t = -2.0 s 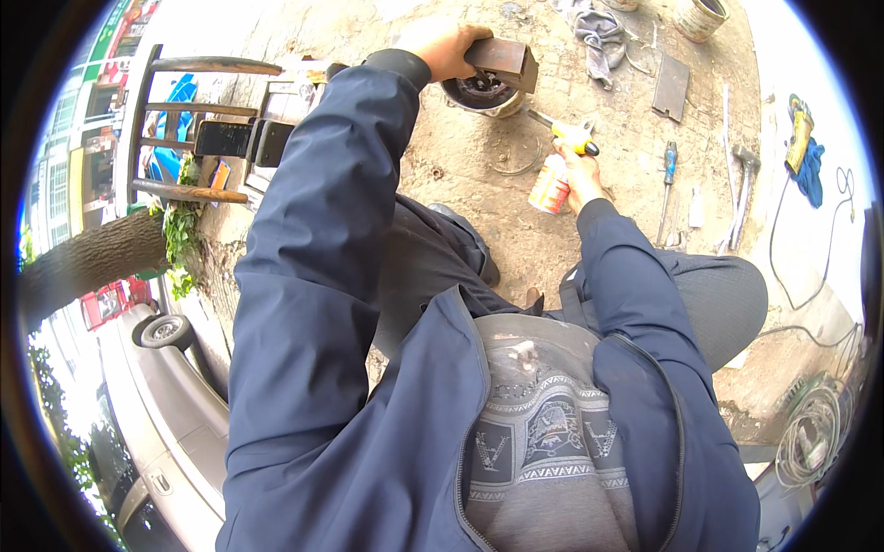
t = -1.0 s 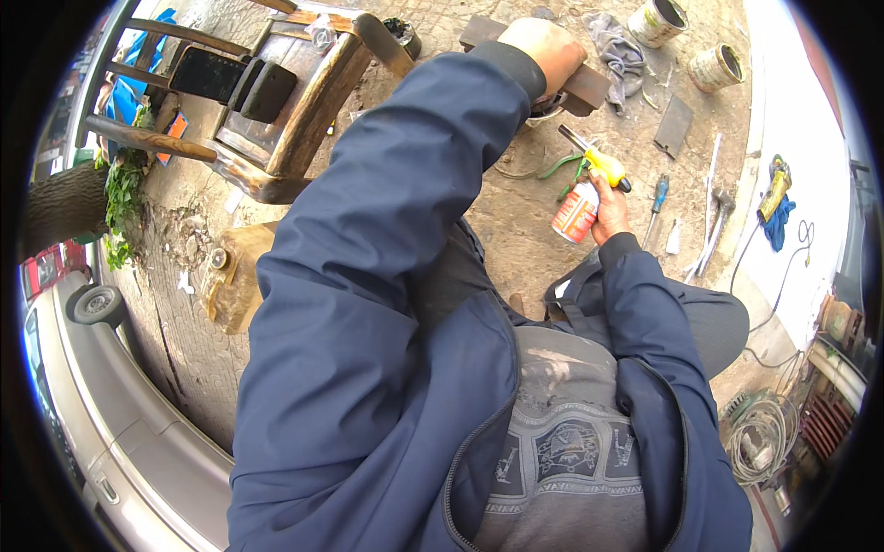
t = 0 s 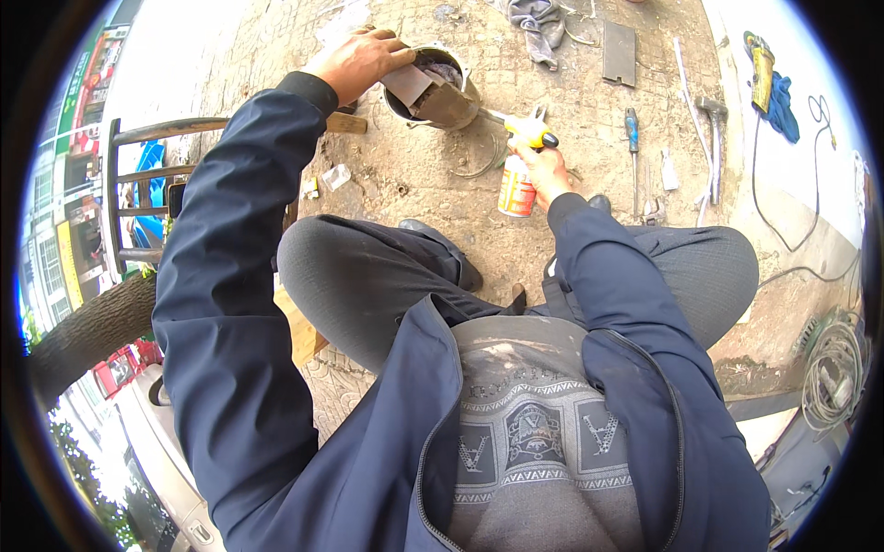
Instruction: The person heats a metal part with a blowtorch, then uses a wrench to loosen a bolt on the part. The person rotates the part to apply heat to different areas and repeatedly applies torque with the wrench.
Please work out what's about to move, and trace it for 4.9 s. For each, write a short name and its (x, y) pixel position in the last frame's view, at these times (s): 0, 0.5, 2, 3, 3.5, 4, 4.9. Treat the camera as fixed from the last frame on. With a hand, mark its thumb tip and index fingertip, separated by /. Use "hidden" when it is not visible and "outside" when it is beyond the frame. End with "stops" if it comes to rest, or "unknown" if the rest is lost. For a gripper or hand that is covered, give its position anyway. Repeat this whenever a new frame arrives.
metal motor housing with attached steel puller: (425, 88) (437, 84) (404, 77) (409, 78) stops
left hand: (382, 65)/(411, 49) (386, 57)/(423, 32) (397, 76)/(359, 68) stops
right hand: (510, 144)/(512, 135) (516, 139)/(517, 136) (492, 148)/(494, 136) (501, 138)/(504, 129) (503, 139)/(507, 133) stops

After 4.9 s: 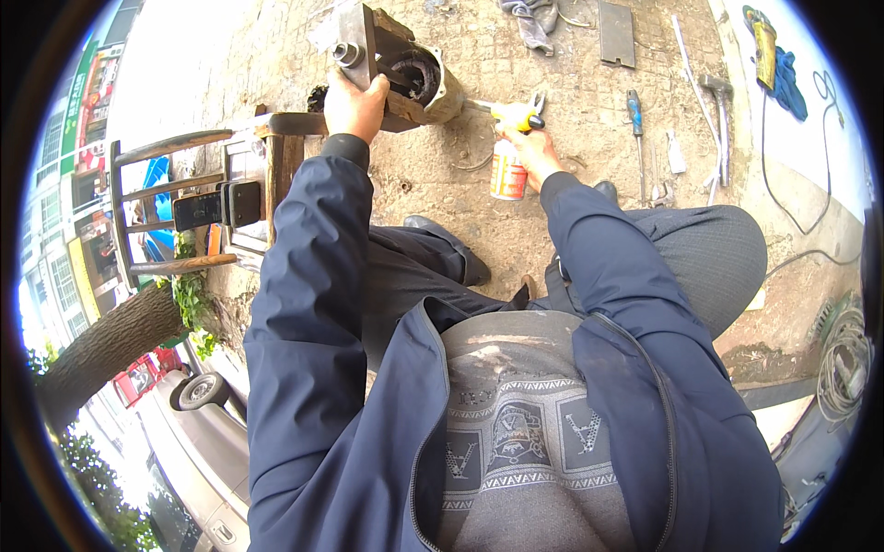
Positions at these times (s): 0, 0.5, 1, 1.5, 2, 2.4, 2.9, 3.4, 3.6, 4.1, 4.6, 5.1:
yellow blowtorch with orange gas canister: (511, 153) (511, 151) (509, 148) (510, 146) (505, 150) (496, 146) (495, 149) (495, 147) (496, 146) (498, 148) (492, 141) (491, 138)
metal motor housing with attached steel puller: (401, 73) (402, 72) (401, 73) (402, 73) (378, 82) stops
left hand: (385, 77)/(348, 70) (384, 77)/(348, 72) (383, 77)/(348, 71) (386, 72)/(348, 69) (343, 87)/(325, 73) (337, 96)/(319, 72) (360, 82)/(329, 71) (361, 83)/(329, 73) (360, 84)/(330, 73) (357, 83)/(329, 72) (358, 84)/(327, 75) (356, 87)/(319, 76)
right hand: (499, 126)/(501, 127) (499, 126)/(500, 125) (500, 119)/(500, 119) (501, 120)/(501, 121) (491, 125)/(492, 122) (482, 123)/(485, 120) (479, 126)/(482, 117) (480, 122)/(484, 117) (482, 122)/(485, 117) (483, 124)/(486, 117) (477, 115)/(480, 112) (476, 115)/(476, 110)

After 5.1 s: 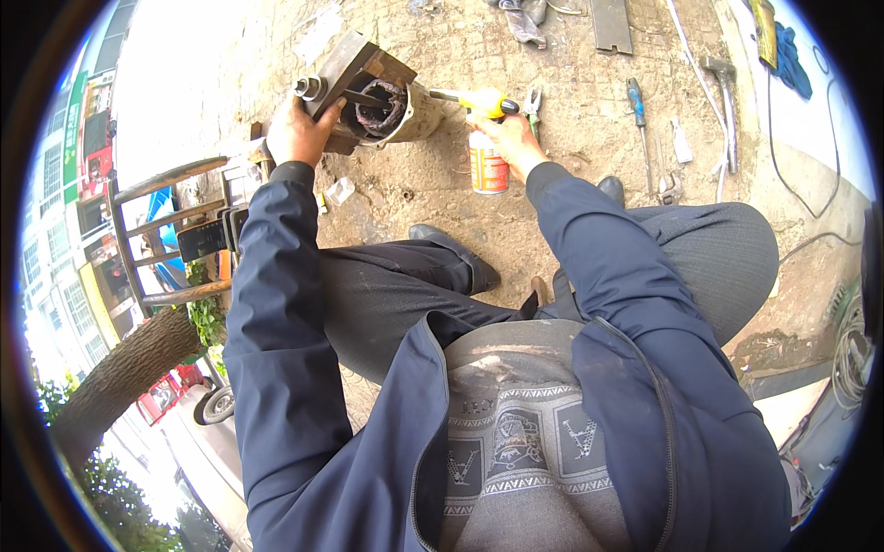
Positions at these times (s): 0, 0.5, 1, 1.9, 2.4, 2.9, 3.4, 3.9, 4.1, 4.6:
yellow blowtorch with orange gas canister: (488, 144) (494, 145) (495, 149) (519, 164) (519, 153) (516, 147) (511, 153) (514, 155) stops
metal motor housing with attached steel puller: (370, 99) (371, 99) (369, 102) (392, 116) (398, 100) stops
left hand: (344, 104)/(305, 96) (342, 104)/(308, 98) (338, 106)/(309, 98) (338, 124)/(335, 95) (351, 98)/(350, 67) (349, 99)/(346, 70) stops
right hand: (470, 120)/(470, 115) (477, 122)/(481, 120) (477, 124)/(478, 119) (501, 140)/(503, 130) (503, 127)/(503, 119) stops

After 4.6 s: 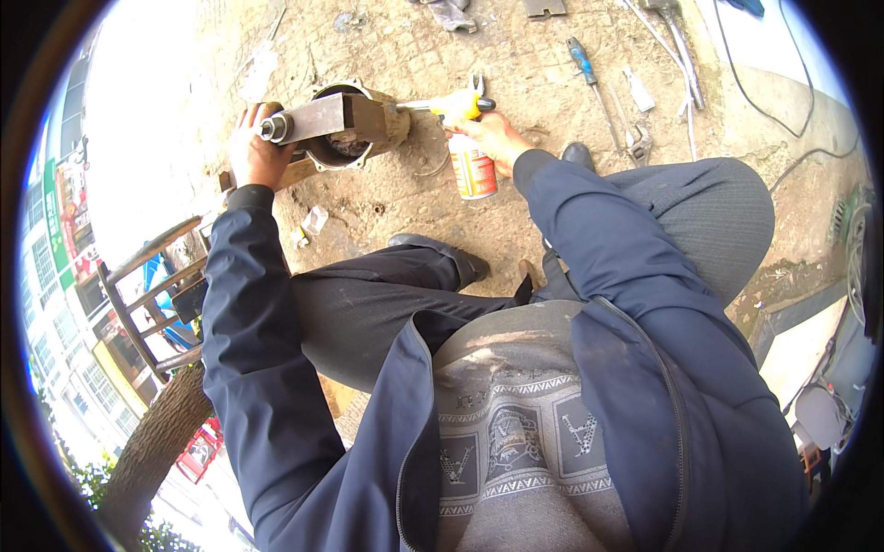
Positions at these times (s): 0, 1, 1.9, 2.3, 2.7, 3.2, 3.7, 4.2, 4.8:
yellow blowtorch with orange gas canister: (470, 149) (478, 153) (479, 146) (490, 146) (485, 159) (478, 170) (477, 176) stops
metal motor housing with attached steel puller: (343, 124) (342, 122) (350, 108) (358, 95) (355, 102) (351, 106) stops
left hand: (288, 134)/(283, 110) (287, 132)/(280, 107) (301, 116)/(284, 105) (323, 104)/(294, 106) (322, 116)/(283, 106) (327, 112)/(291, 124) (327, 120)/(288, 132) stops
right hand: (448, 122)/(446, 120) (455, 131)/(456, 129) (457, 122)/(458, 119) (467, 123)/(469, 118) (460, 139)/(460, 127) (454, 149)/(455, 141) (451, 157)/(452, 146) (449, 157)/(451, 144) (455, 162)/(458, 145)

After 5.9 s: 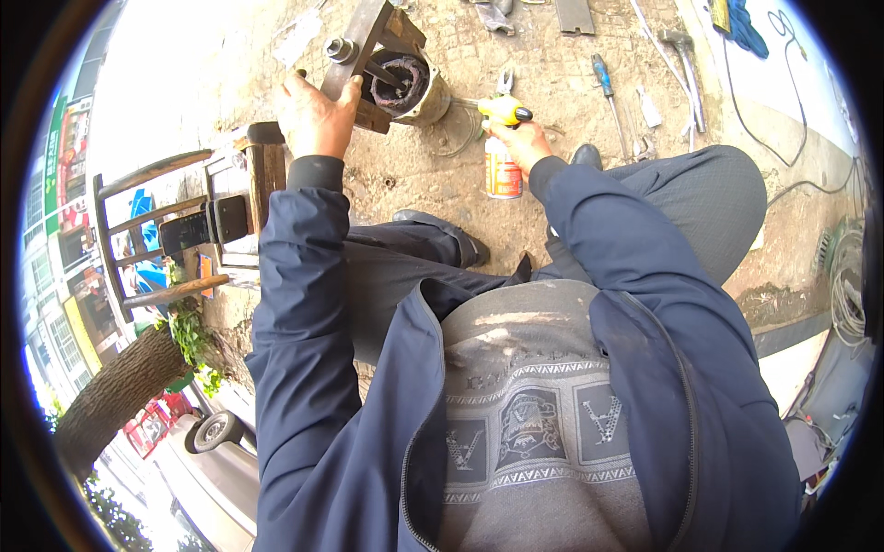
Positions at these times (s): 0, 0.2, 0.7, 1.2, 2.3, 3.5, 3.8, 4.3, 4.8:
yellow blowtorch with orange gas canister: (503, 149) (501, 148) (517, 134) (537, 134) (622, 73) (755, 84) (756, 89) (756, 80) (756, 80)
left hand: (355, 76)/(304, 72) (420, 123)/(392, 116) (538, 163)/(504, 128) (556, 173)/(524, 144) (540, 164)/(502, 102) (460, 198)/(431, 166) (461, 199)/(433, 167) (456, 163)/(430, 127) (338, 94)/(296, 95)
right hand: (485, 127)/(488, 121) (484, 124)/(484, 117) (502, 108)/(507, 101) (544, 108)/(566, 102) (622, 56)/(640, 42) (760, 72)/(774, 78) (759, 75)/(778, 82) (677, 108)/(686, 96) (638, 191)/(653, 190)

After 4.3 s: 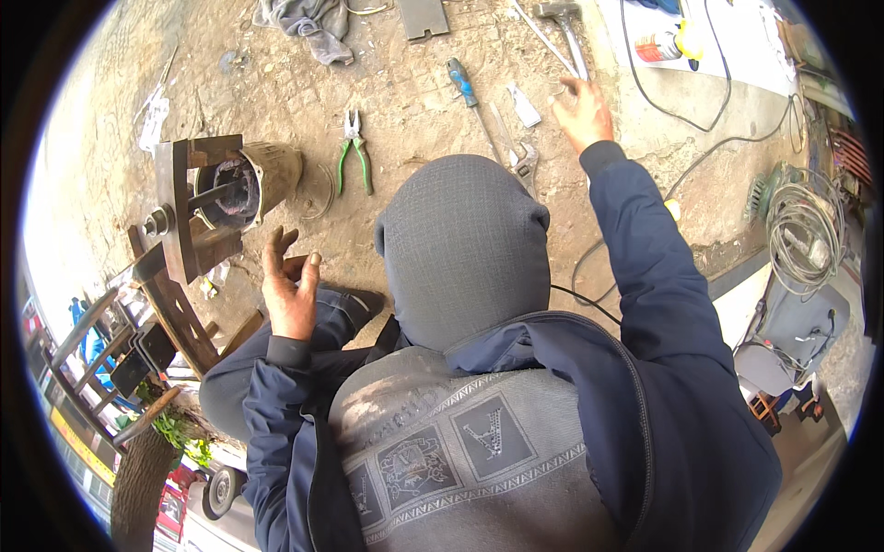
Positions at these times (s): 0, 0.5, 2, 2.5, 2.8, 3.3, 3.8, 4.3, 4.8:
metal motor housing with attached steel puller: (218, 195) (214, 198) (252, 165) (263, 169) (293, 148) (303, 152) (302, 160) stops
adjustable steel wrench: (526, 170) hidden (313, 161) (351, 130) (410, 138) (434, 115) (346, 131) (307, 129) (303, 165)
left hand: (312, 262)/(277, 230) (183, 242)/(153, 248) (220, 186)/(200, 195) (232, 205)/(200, 188) (252, 178)/(224, 161) (267, 175)/(227, 147) (265, 191)/(224, 166) (268, 195)/(226, 173) (272, 192)/(229, 172)
right hand: (558, 101)/(571, 82) (530, 185)/(547, 178) (324, 172)/(315, 127) (355, 145)/(354, 104) (414, 151)/(422, 107) (428, 137)/(446, 82) (338, 154)/(369, 102) (281, 136)/(333, 104) (278, 190)/(337, 166)

